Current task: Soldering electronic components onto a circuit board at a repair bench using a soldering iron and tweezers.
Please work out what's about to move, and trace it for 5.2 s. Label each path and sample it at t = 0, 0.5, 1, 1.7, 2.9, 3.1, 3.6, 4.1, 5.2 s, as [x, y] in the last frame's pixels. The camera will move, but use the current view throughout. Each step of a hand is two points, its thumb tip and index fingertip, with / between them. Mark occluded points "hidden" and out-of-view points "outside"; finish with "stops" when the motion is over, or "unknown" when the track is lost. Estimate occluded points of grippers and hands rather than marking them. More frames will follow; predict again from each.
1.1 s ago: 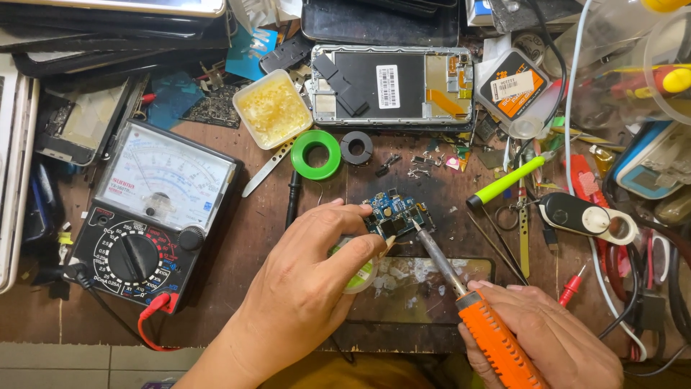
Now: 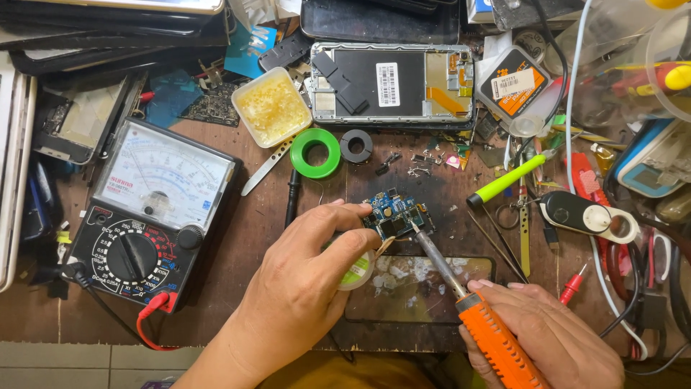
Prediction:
orange-handled soldering iron: [482, 319] [481, 319] [481, 318] [483, 318] [496, 316] [499, 316] stops
left hand: [333, 262]/[372, 243] [331, 263]/[371, 242] [333, 261]/[371, 242] [335, 262]/[371, 242] [344, 255]/[375, 244] stops
right hand: [467, 322]/[475, 293] [466, 323]/[475, 289] [466, 321]/[474, 291] [469, 325]/[472, 293] [483, 322]/[483, 302] [485, 323]/[484, 303] [487, 321]/[489, 297] stops

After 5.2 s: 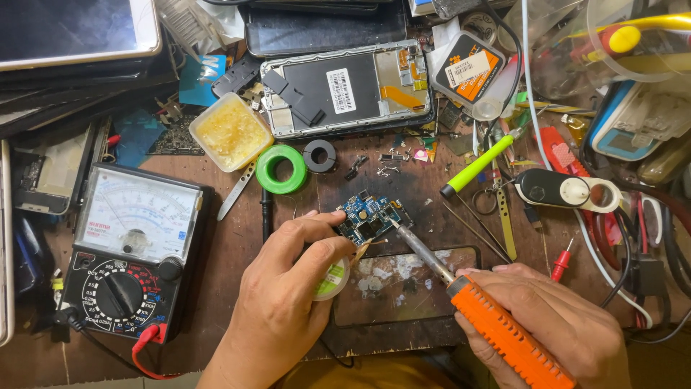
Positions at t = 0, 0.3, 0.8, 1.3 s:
orange-handled soldering iron: [477, 307] [475, 308] [478, 305] [492, 307]
left hand: [316, 268]/[348, 251] [316, 268]/[348, 251] [318, 267]/[350, 250] [332, 265]/[349, 254]
right hand: [463, 317]/[464, 286] [462, 317]/[463, 290] [463, 317]/[464, 291] [474, 314]/[478, 296]

